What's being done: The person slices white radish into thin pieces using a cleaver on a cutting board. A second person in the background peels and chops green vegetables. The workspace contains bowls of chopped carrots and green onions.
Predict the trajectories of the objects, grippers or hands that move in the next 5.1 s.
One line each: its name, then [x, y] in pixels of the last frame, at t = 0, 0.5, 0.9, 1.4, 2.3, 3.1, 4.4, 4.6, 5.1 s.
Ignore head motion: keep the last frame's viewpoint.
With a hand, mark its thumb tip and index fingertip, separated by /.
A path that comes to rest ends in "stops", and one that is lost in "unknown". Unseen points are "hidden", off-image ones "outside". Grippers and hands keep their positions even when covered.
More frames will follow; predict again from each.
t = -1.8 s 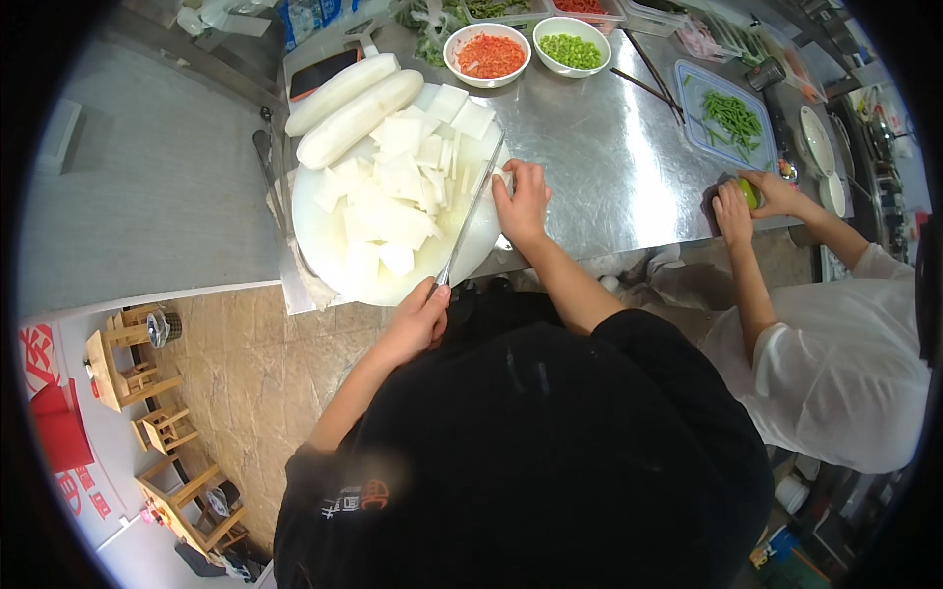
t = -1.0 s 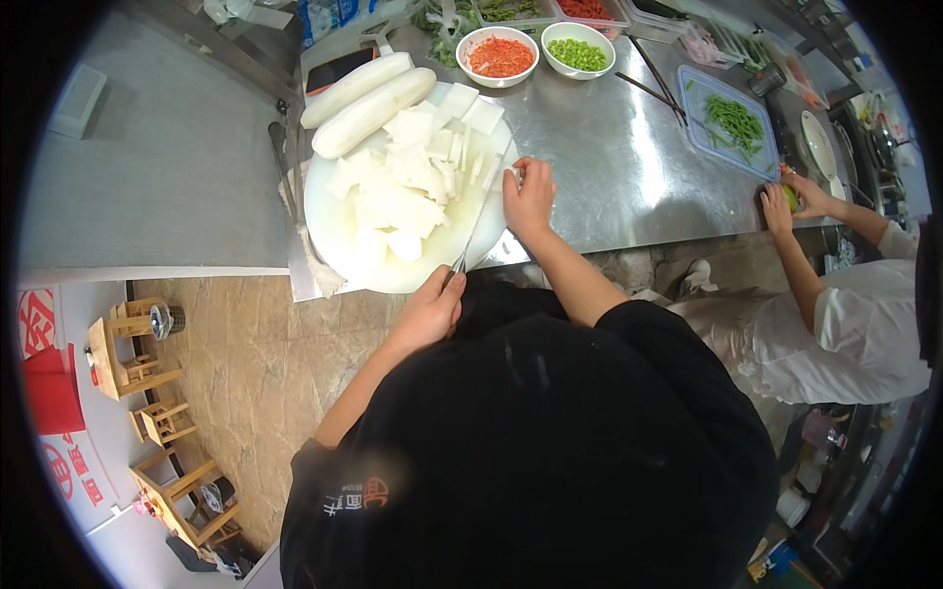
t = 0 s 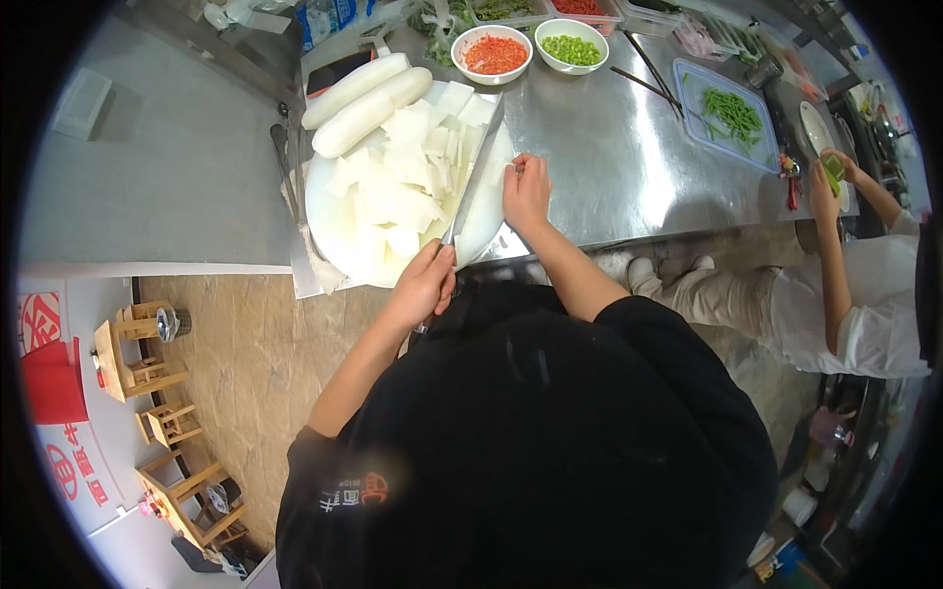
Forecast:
steel cleaver: [474, 174] [484, 195] [481, 189] [486, 189] [493, 194] [486, 204] [368, 156] [367, 157] [378, 148]
white radish block: [476, 112] [476, 112] [476, 112] [476, 112] [476, 112] [476, 112] [466, 103] stops
left hand: [451, 248]/[453, 270] [462, 261]/[461, 284] [448, 253]/[452, 275] [454, 258]/[457, 279] [468, 266]/[468, 285] [466, 259]/[465, 283] [354, 245]/[388, 255] [354, 245]/[390, 253] [363, 241]/[395, 254]
right hand: [507, 170]/[516, 164] [507, 172]/[517, 165] [502, 171]/[508, 165] [502, 176]/[509, 166] [512, 170]/[520, 168] [513, 172]/[517, 171] [471, 123]/[482, 89] [452, 111]/[468, 80] [461, 119]/[476, 86]

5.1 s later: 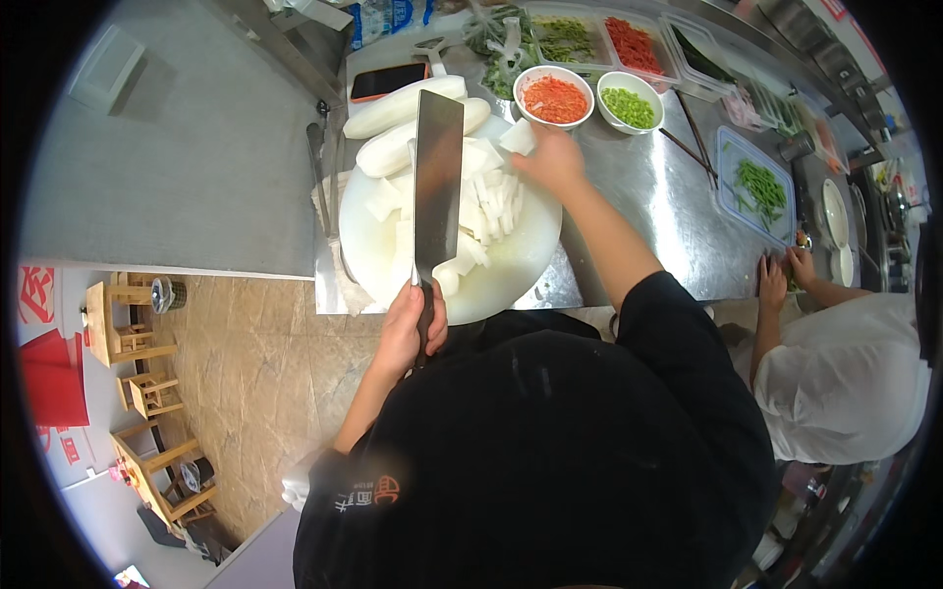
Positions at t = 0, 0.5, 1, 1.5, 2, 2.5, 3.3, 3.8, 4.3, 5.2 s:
steel cleaver: [438, 186] [482, 190] [488, 197] [480, 202] [476, 203] [509, 235] [490, 217] [508, 227] [518, 232] [520, 221]
white radish block: [517, 138] [540, 220] [538, 221] [541, 219] [549, 222] [539, 226] [545, 221] [542, 220] [540, 216] [550, 220]
left hand: [412, 282]/[440, 297] [447, 280]/[470, 297] [454, 289]/[477, 303] [448, 294]/[472, 308] [444, 295]/[467, 309] [473, 312]/[473, 330] [460, 299]/[468, 318] [476, 309]/[478, 326] [489, 305]/[486, 323] [490, 293]/[489, 312]
right hand: [513, 158]/[531, 125] [532, 245]/[560, 203] [539, 244]/[547, 188] [565, 226]/[523, 189] [556, 242]/[546, 182] [534, 247]/[561, 193] [581, 196]/[605, 171] [535, 234]/[557, 189] [547, 215]/[552, 205] [545, 217]/[557, 209]

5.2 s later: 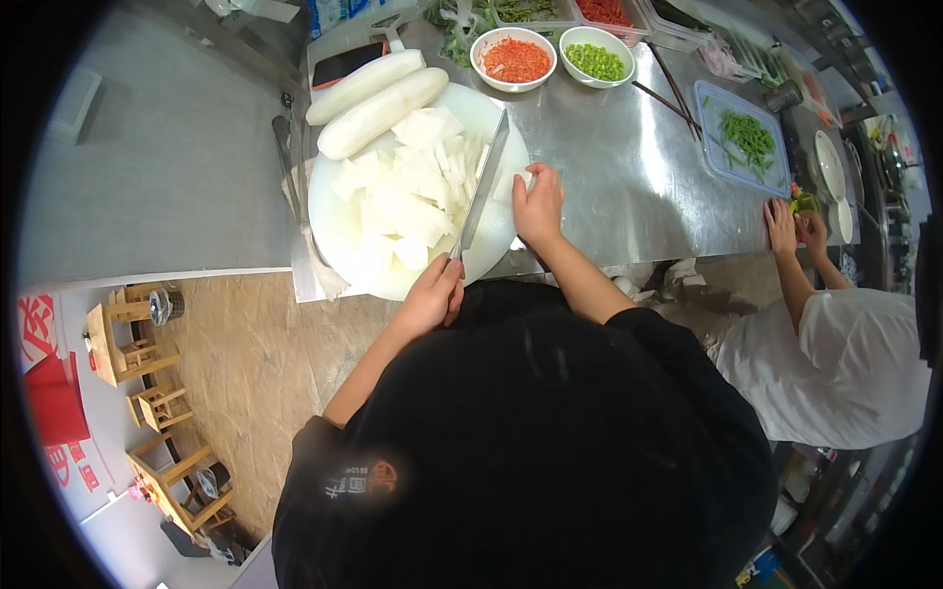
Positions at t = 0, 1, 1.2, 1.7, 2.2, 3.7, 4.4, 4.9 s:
steel cleaver: [485, 183] [494, 200] [495, 176] [499, 200] [500, 174] [497, 188] [499, 179] [505, 191]
left hand: [460, 260]/[461, 280] [470, 271]/[465, 293] [463, 243]/[465, 266] [476, 270]/[473, 288] [470, 250]/[469, 272] [471, 264]/[474, 287] [477, 259]/[480, 280] [485, 264]/[487, 286]

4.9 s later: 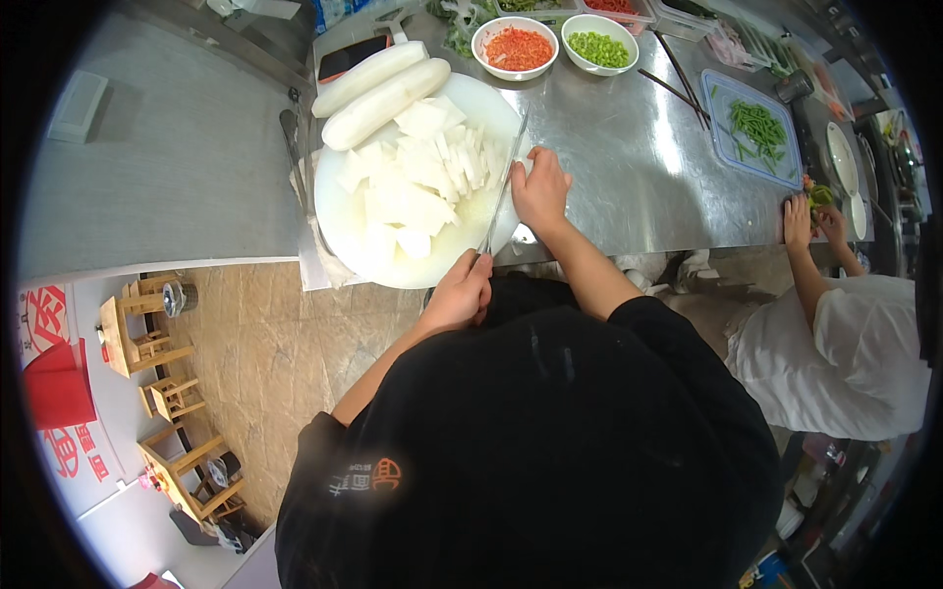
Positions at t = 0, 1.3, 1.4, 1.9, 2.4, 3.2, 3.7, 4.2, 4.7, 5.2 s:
steel cleaver: [507, 183] [494, 178] [502, 175] [505, 162] [518, 174] [389, 164] [362, 160] [413, 157] [476, 167] [469, 168]
white radish block: [445, 112] [445, 112] [445, 112] [445, 112] [445, 112] [445, 112] [434, 111] [509, 73] [549, 161] [517, 164]
left hand: [487, 255]/[489, 277] [483, 251]/[491, 273] [488, 251]/[496, 273] [483, 222]/[492, 247] [497, 246]/[499, 271] [380, 267]/[405, 276] [359, 263]/[390, 269] [388, 251]/[407, 270] [445, 235]/[460, 258] [446, 242]/[461, 262]
right hand: [518, 165]/[531, 154] [529, 165]/[535, 158] [529, 166]/[535, 159] [526, 168]/[533, 161] [528, 167]/[535, 159] [508, 165]/[514, 165] [432, 135]/[450, 96] [513, 73]/[514, 72] [555, 163]/[560, 147] [519, 194]/[533, 134]

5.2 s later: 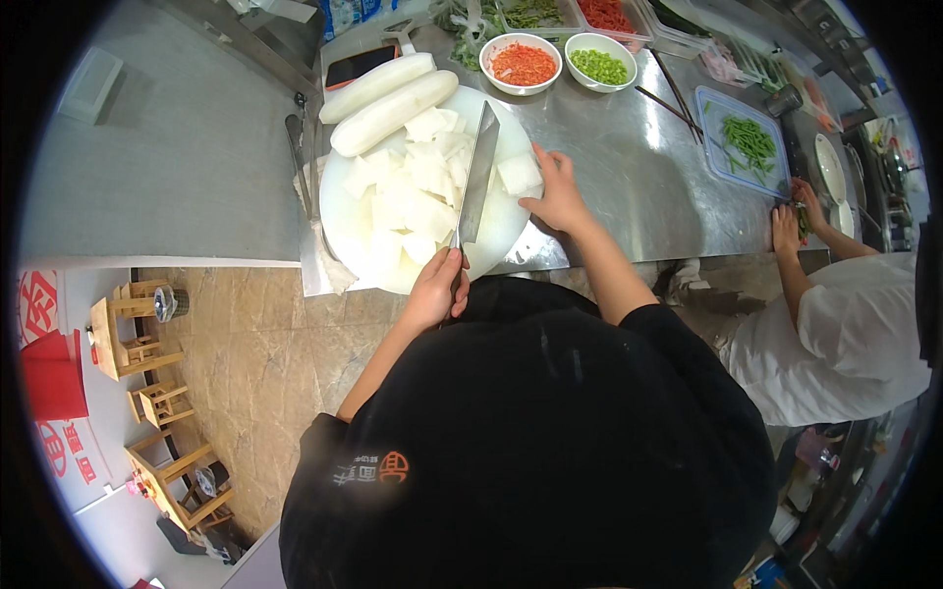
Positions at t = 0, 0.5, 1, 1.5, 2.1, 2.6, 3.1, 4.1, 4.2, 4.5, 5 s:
steel cleaver: [477, 177] [472, 178] [469, 180] [493, 189] [491, 183] [500, 193] [494, 169] [509, 195] [510, 195] [498, 170] [514, 200]
left hand: [453, 247]/[466, 267] [451, 254]/[461, 274] [450, 260]/[459, 280] [473, 259]/[469, 282] [472, 256]/[475, 279] [488, 264]/[485, 287] [477, 243]/[483, 265] [494, 258]/[493, 282] [495, 259]/[494, 283] [482, 235]/[488, 258] [506, 257]/[503, 281]
right hand: [522, 204]/[536, 146] [525, 200]/[528, 161] [515, 192]/[526, 156] [512, 201]/[540, 156] [518, 188]/[529, 145] [512, 173]/[525, 159] [515, 172]/[528, 159] [520, 171]/[533, 158] stops

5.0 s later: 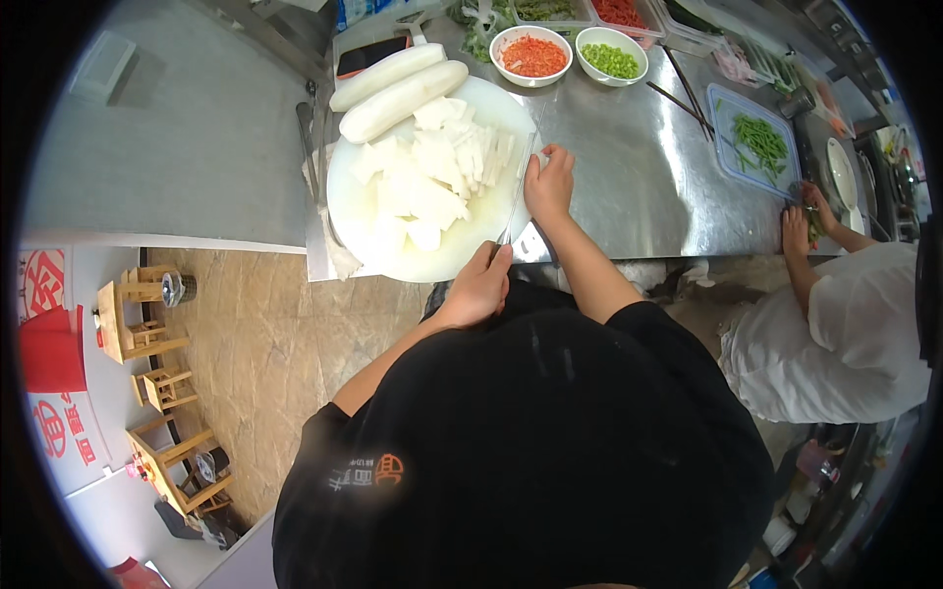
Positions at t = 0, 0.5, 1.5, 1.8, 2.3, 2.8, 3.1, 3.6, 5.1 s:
steel cleaver: [519, 188] [513, 161] [489, 159] [516, 180] [523, 177] [512, 168] [521, 178] [516, 171] [520, 162]
left hand: [509, 245]/[505, 270] [497, 236]/[501, 259] [480, 240]/[489, 261] [496, 254]/[496, 274] [505, 247]/[508, 268] [493, 242]/[499, 265] [501, 250]/[504, 273] [500, 245]/[498, 267] [505, 230]/[505, 253]
right hand: [532, 157]/[546, 150] [537, 160]/[550, 153] [534, 160]/[543, 148] [535, 161]/[545, 150] [533, 164]/[544, 154] [546, 160]/[557, 156] [544, 164]/[546, 181] [533, 161]/[540, 173] [530, 156]/[539, 160]

